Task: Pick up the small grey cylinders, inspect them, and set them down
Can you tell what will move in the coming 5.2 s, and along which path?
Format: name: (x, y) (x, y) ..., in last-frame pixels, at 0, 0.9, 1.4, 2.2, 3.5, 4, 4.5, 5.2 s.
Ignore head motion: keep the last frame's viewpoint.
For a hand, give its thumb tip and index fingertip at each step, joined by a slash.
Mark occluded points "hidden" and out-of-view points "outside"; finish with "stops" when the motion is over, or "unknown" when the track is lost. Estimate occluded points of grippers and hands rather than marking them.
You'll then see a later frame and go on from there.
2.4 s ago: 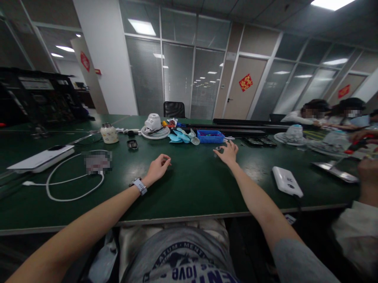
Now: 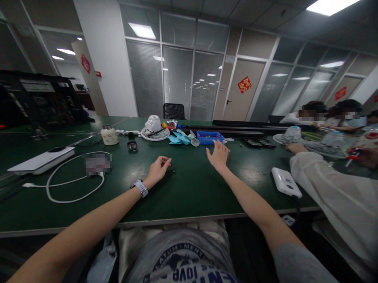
small grey metal cylinder: hidden hidden hidden hidden (182, 166) (183, 164) (198, 154) (228, 153)
left hand: (171, 160)/(169, 161) (170, 159)/(168, 161) (170, 160)/(169, 161) (170, 160)/(169, 161) (181, 168)/(177, 163) (177, 163)/(172, 161) (177, 172)/(174, 167) (177, 172)/(174, 167)
right hand: (207, 148)/(212, 141) (209, 148)/(207, 145) (221, 148)/(219, 145) (222, 148)/(220, 147) (181, 171)/(178, 159) (181, 170)/(180, 156) (199, 147)/(198, 149) (227, 151)/(230, 149)

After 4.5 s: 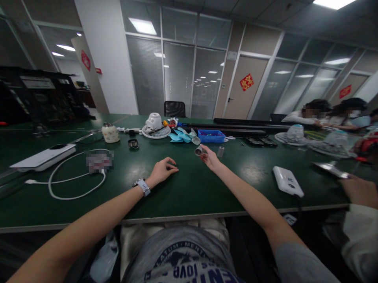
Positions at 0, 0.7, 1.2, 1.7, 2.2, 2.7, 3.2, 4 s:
small grey metal cylinder: (200, 152) (229, 151) stops
left hand: (179, 170)/(175, 165) (179, 170)/(176, 165) (180, 167)/(175, 163) (182, 169)/(177, 162) (182, 167)/(177, 161) (181, 165)/(177, 159) (176, 159)/(177, 159) (172, 162)/(171, 169)
right hand: (201, 145)/(199, 147) (228, 149)/(232, 147) (223, 144)/(227, 136) (179, 173)/(178, 167) (181, 170)/(181, 167) (233, 142)/(233, 142) (232, 146)/(232, 147) (219, 151)/(224, 151)

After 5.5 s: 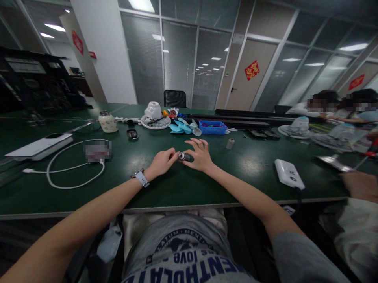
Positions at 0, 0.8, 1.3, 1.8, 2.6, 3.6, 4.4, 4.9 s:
small grey metal cylinder: (185, 156) (190, 149) (191, 148) (193, 145) (195, 144) (200, 146) (220, 141) (220, 143)
right hand: (182, 161)/(184, 154) (188, 149)/(191, 146) (190, 147)/(192, 147) (192, 142)/(192, 148) (196, 140)/(195, 146) (201, 138)/(197, 147) (217, 138)/(222, 142) (217, 142)/(223, 141)

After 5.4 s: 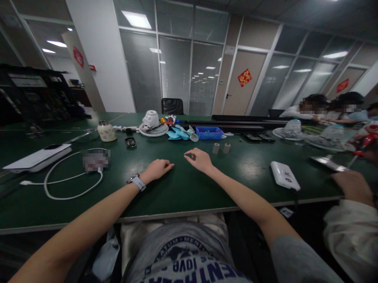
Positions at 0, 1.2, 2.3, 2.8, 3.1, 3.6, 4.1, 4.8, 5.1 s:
small grey metal cylinder: (227, 148) hidden hidden (227, 147) (227, 148) (228, 146) (196, 148) (182, 163) (182, 159)
left hand: (174, 165)/(169, 170) (172, 160)/(174, 162) (170, 162)/(174, 164) (170, 162)/(174, 165) (170, 162)/(174, 165) (170, 162)/(174, 165) (172, 162)/(175, 163) (179, 162)/(180, 160) (174, 159)/(173, 159)
right hand: (186, 157)/(186, 154) (212, 141)/(212, 141) (218, 143)/(218, 143) (222, 148)/(227, 145) (224, 150)/(228, 147) (225, 147)/(231, 146) (191, 152)/(200, 151) (177, 169)/(185, 165) (178, 167)/(183, 161)

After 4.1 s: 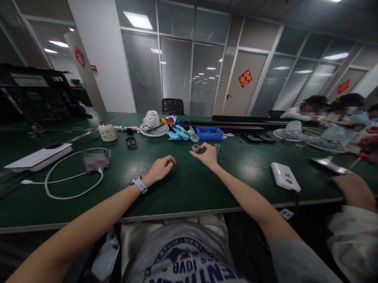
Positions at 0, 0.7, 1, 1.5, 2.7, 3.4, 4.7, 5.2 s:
small grey metal cylinder: (197, 149) (182, 164) (183, 160) (180, 161) (183, 156) (188, 151) (228, 148) (226, 149)
left hand: (173, 163)/(175, 164) (179, 162)/(180, 161) (174, 159)/(174, 159) (175, 167)/(175, 167) (174, 158)/(175, 162) (166, 156)/(167, 159) (168, 155)/(159, 158) (167, 155)/(159, 158)
right hand: (191, 152)/(200, 152) (177, 170)/(185, 166) (179, 167)/(183, 161) (179, 165)/(181, 158) (184, 153)/(182, 156) (191, 148)/(189, 151) (224, 150)/(232, 145) (177, 167)/(173, 164)

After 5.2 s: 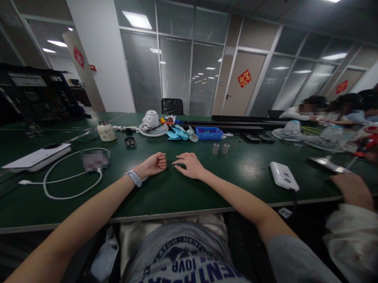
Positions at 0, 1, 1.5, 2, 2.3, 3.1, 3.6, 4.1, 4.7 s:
small grey metal cylinder: (216, 149) (216, 149) (216, 149) (216, 149) (217, 147) (181, 159) (188, 155) (218, 149) (216, 148)
left hand: (166, 155)/(158, 158) (167, 154)/(159, 158) (167, 154)/(159, 158) (167, 155)/(159, 158) (168, 154)/(160, 159) (177, 157)/(172, 152) (177, 170)/(177, 160) (173, 161)/(169, 155) (166, 153)/(163, 153)
right hand: (176, 167)/(172, 164) (231, 144)/(229, 140) (229, 143)/(227, 140) (220, 143)/(223, 139) (211, 147)/(216, 146) (176, 168)/(176, 158) (186, 152)/(185, 153) (215, 148)/(217, 145) (172, 169)/(170, 168)

